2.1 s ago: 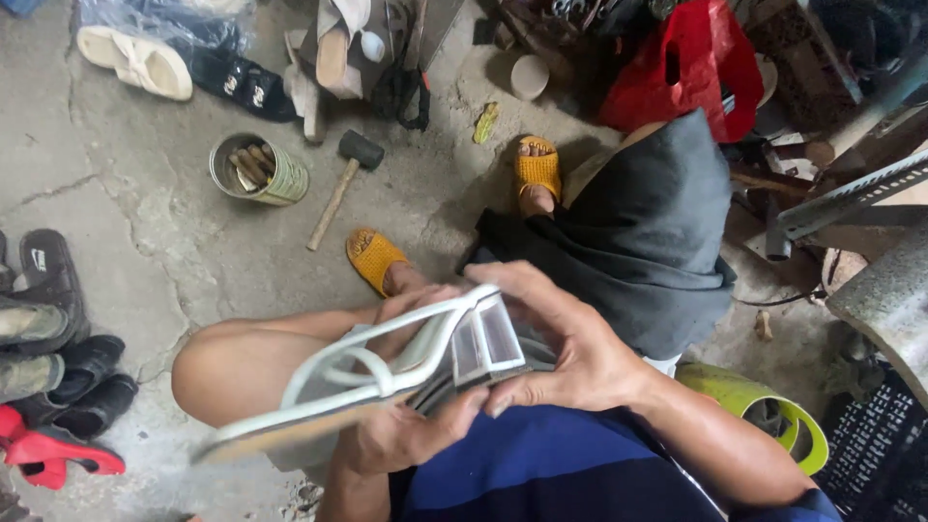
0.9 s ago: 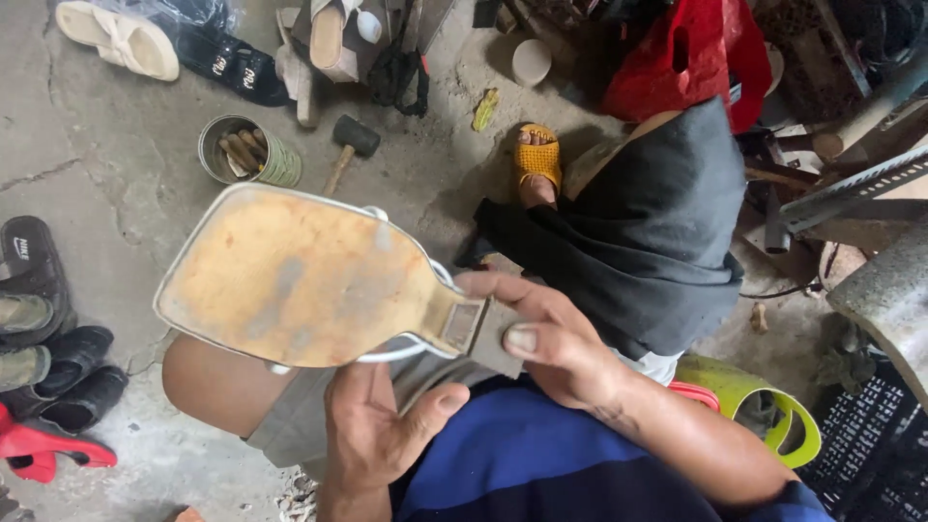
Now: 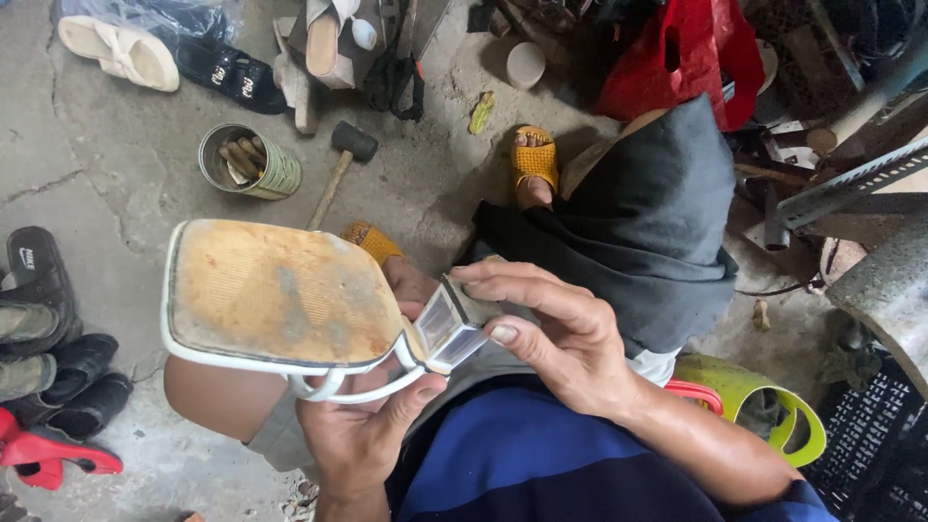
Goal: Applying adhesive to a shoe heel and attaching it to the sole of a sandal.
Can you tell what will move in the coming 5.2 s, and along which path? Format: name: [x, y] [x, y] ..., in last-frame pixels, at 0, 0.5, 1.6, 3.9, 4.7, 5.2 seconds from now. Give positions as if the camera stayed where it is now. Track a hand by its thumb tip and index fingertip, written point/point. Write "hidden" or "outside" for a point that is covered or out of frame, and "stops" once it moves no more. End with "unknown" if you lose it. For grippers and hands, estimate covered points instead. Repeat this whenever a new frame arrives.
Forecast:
white strappy sandal with clear heel: [312, 307] [312, 272] [416, 237] [236, 220] stops
left hand: [443, 380]/[421, 337] [425, 362]/[407, 294] [464, 322]/[464, 288] [260, 214]/[230, 181] unknown
right hand: [495, 329]/[473, 290] [460, 439]/[466, 275] [483, 325]/[472, 262] [587, 136]/[590, 133] unknown

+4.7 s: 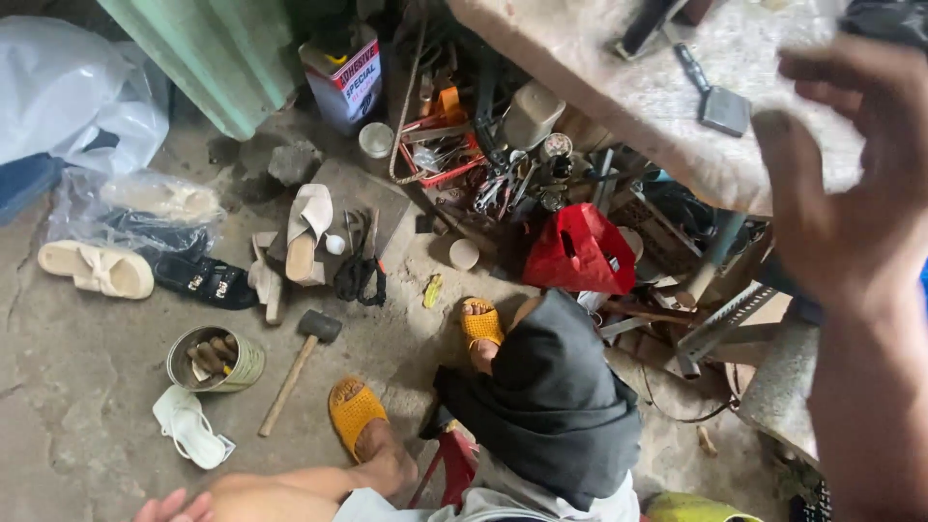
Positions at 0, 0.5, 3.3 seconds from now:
right hand: [775, 107]/[806, 56] [568, 304]/[556, 282] [461, 339]/[452, 315]

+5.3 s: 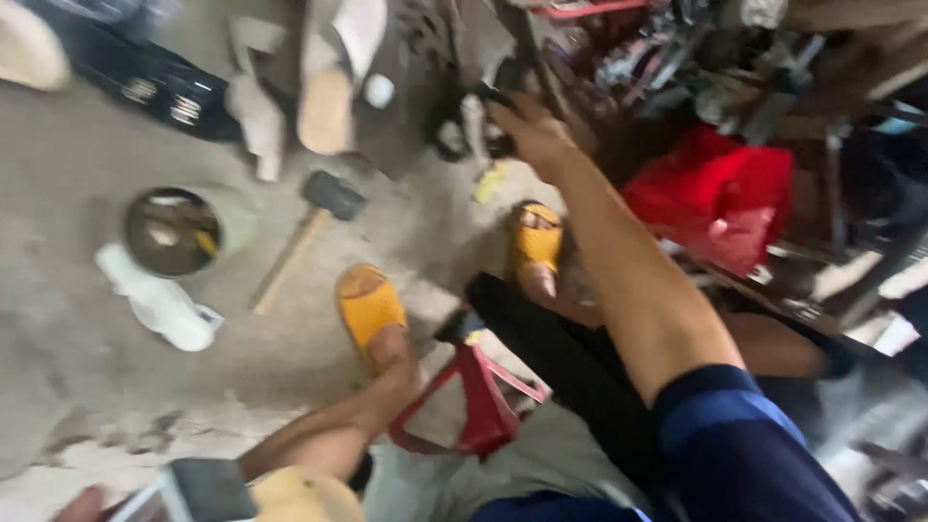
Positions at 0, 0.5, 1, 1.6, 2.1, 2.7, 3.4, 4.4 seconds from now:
dark square heel cap: hidden hidden [314, 512] [236, 507] outside outside outside outside
right hand: [492, 104]/[502, 93] [494, 335]/[504, 334] [569, 283]/[573, 265] outside outside outside outside outside

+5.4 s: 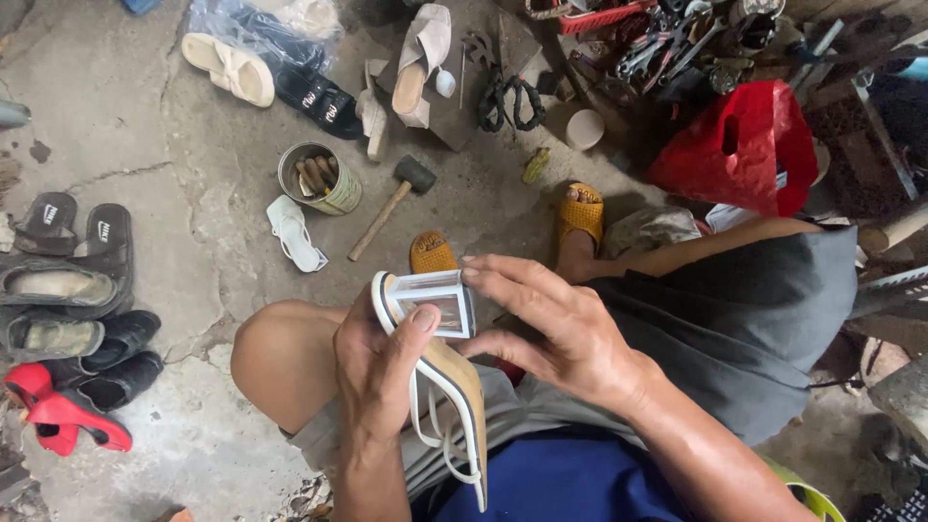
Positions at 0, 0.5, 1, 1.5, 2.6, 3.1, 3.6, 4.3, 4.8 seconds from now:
white strappy sandal with clear heel: [438, 374] [449, 395] [455, 397] [425, 393] [397, 279] [393, 334] [415, 426] [492, 445] [496, 404]
gray square rubber heel pad: [474, 302] [498, 337] [493, 334] [500, 322] [574, 179] [533, 172] stops
dark square heel cap: [467, 303] [489, 335] [490, 329] [490, 318] hidden hidden hidden hidden hidden
left hand: [424, 313]/[429, 295] [445, 328]/[461, 296] [447, 322]/[463, 324] [427, 306]/[460, 320] [378, 207]/[405, 245] [355, 273]/[413, 230] [384, 364]/[427, 295] [489, 334]/[526, 330] [500, 333]/[507, 288]
right hand: [470, 354]/[476, 273] [482, 369]/[491, 299] [485, 368]/[492, 298] [508, 313]/[490, 301] [581, 176]/[579, 183] [447, 246]/[446, 237] [434, 416]/[450, 371] [501, 390]/[509, 324] [508, 349]/[519, 295]

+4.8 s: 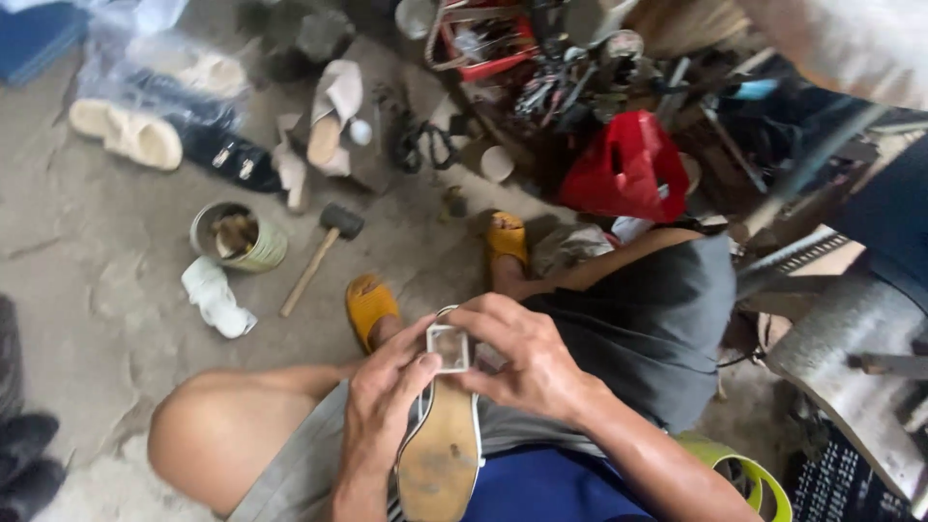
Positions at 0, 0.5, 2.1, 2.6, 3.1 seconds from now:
white strappy sandal with clear heel: [441, 428] [463, 406] hidden hidden [374, 343]
red plastic bag: [626, 171] [626, 171] [626, 171] [626, 171] [663, 136]
right hand: [445, 372]/[448, 318] [456, 369]/[452, 316] [610, 297]/[590, 265] [632, 250]/[659, 240] [730, 117]/[724, 119]

